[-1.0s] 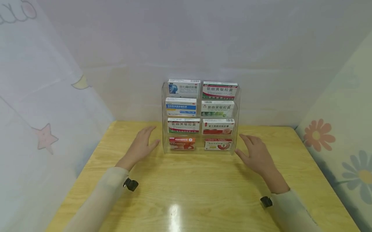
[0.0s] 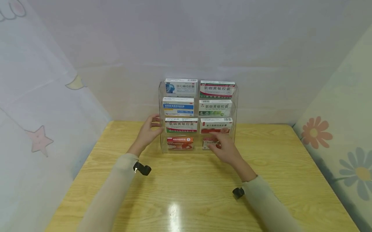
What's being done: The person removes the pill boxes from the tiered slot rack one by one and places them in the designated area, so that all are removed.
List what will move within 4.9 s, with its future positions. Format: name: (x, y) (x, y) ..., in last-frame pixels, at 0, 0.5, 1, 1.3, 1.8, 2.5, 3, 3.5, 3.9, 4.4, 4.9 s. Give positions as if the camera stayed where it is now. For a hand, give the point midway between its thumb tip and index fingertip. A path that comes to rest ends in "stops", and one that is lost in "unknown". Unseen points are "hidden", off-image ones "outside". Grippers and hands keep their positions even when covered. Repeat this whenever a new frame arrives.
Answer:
red pill box: (180, 143) (180, 143) (180, 143) (180, 143) (180, 143) (179, 143) (178, 143) (180, 139) (182, 139) (182, 149) (182, 156)
right hand: (204, 139) (195, 140) (192, 140) (190, 141) (187, 140) (184, 141) (183, 142) (185, 138) (188, 136) (187, 141) (188, 146)

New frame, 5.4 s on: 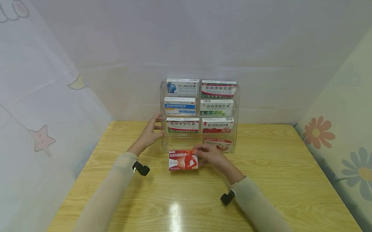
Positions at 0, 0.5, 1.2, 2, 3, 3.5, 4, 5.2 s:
right hand: (189, 151) (187, 154) (187, 155) (188, 155) (209, 145) (218, 141) (225, 141) (221, 142)

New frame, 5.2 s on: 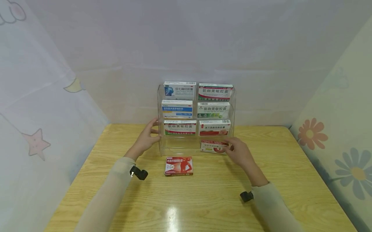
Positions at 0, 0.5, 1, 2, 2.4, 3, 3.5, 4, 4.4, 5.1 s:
white pill box with red ring design: (214, 147) (214, 148) (213, 148) (216, 143) (216, 149) (216, 154) (218, 158) (219, 162) (217, 164) (214, 165)
right hand: (218, 144) (217, 143) (215, 145) (218, 139) (221, 140) (221, 147) (222, 151) (224, 154) (222, 157) (218, 158)

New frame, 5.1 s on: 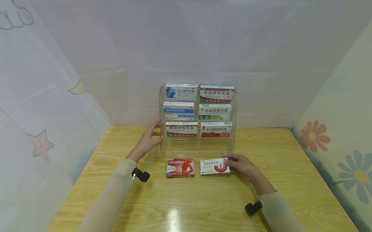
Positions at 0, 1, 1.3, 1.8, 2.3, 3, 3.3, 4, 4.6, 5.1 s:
right hand: (219, 159) (223, 160) (226, 154) (229, 142) (228, 132) (226, 125) (224, 125) (222, 126) (223, 125) (227, 122)

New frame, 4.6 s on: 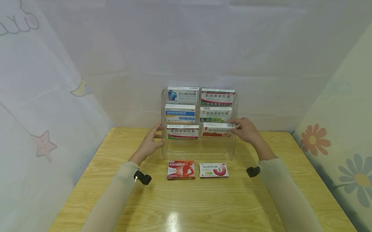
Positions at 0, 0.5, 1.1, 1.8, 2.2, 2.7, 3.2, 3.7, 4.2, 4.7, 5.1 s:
large white pill box with red band: (219, 130) (221, 126) (218, 127) (215, 139) (211, 148) (205, 161) (199, 171) (194, 177) (189, 184) (185, 192) (181, 193)
right hand: (224, 127) (228, 124) (226, 123) (222, 135) (218, 143) (212, 154) (206, 163) (201, 169) (196, 174) (191, 181) (187, 184)

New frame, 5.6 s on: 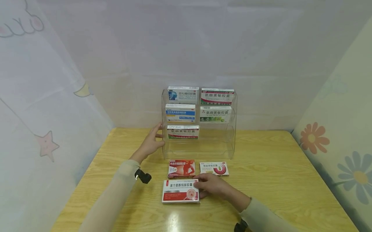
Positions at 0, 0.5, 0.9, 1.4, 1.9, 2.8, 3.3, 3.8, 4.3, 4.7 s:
right hand: (188, 183) (189, 182) (189, 183) (196, 169) (197, 138) (195, 128) (191, 128) (189, 129) (188, 128) (191, 126)

